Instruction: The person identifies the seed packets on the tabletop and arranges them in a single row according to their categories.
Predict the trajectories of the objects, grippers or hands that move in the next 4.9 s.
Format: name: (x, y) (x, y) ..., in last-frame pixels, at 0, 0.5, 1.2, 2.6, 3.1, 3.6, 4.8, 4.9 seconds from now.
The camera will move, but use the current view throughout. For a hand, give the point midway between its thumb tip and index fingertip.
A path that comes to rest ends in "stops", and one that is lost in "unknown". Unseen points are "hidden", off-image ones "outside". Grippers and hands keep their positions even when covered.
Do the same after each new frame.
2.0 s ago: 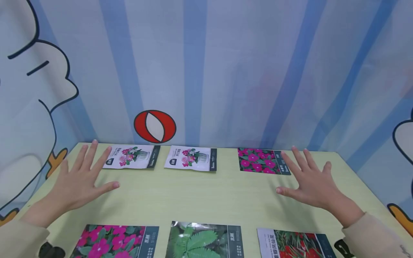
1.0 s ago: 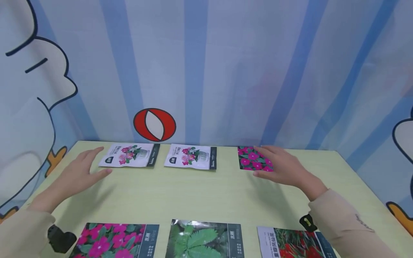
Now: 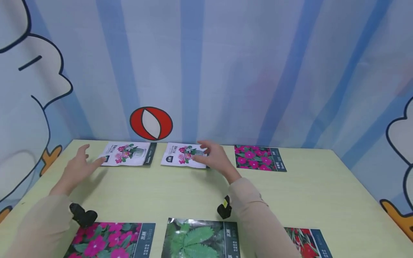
white lotus seed packet: (128, 154) (128, 154) (128, 154) (127, 153) (129, 153) (118, 164) (105, 183) (103, 184)
right hand: (196, 148) (169, 151) (151, 153) (145, 154) (138, 158) (145, 161) (128, 186) (128, 186)

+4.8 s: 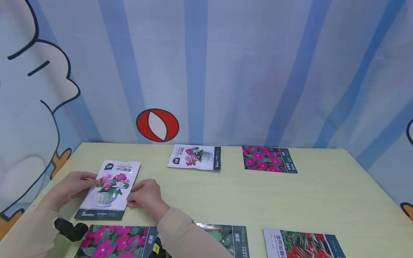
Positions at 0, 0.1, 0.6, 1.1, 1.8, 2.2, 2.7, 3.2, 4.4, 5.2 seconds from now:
white lotus seed packet: (195, 158) (195, 158) (195, 158) (195, 158) (195, 158) (195, 158) (195, 158) (195, 158) (192, 147) (179, 154)
left hand: (107, 176) (106, 176) (105, 169) (123, 154) (148, 148) (158, 150) (169, 151) (170, 150) (172, 141) (169, 142)
right hand: (135, 188) (135, 189) (139, 183) (160, 163) (188, 147) (208, 144) (220, 146) (222, 150) (212, 146) (197, 157)

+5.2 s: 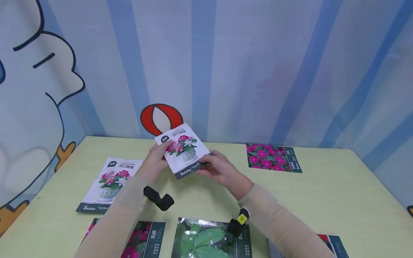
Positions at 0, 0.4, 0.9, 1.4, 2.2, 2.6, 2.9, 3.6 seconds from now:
white lotus seed packet: (183, 150) (180, 160) (174, 175) (165, 180) (156, 185) stops
left hand: (173, 138) (173, 143) (171, 153) (161, 158) (151, 164) (150, 165) (149, 160) (170, 156)
right hand: (201, 154) (191, 161) (190, 169) (182, 176) (177, 175) (177, 176) (178, 174) (202, 169)

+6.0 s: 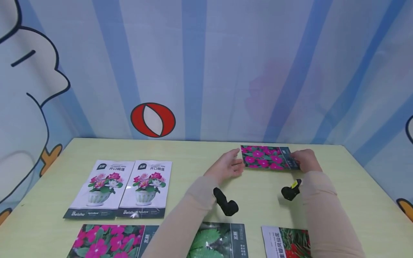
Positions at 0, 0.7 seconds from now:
pink periwinkle seed packet: (268, 158) (253, 147)
left hand: (236, 150) (228, 145)
right hand: (285, 155) (269, 146)

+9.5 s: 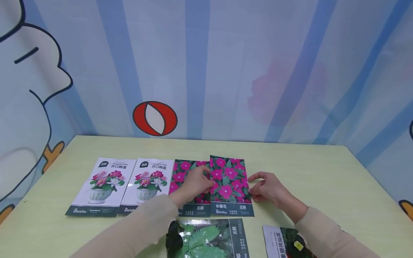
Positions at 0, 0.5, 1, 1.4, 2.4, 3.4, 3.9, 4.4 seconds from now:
green mimosa leaf seed packet: (208, 242) (208, 242) (208, 242) (208, 242) (208, 242) (201, 239) (203, 234) (218, 197)
left hand: (212, 173) (212, 174) (188, 176) (162, 183) (168, 220) (188, 203) (189, 205) (198, 196)
right hand: (245, 181) (245, 181) (249, 183) (254, 190) (247, 219) (237, 239) (230, 242) (228, 203)

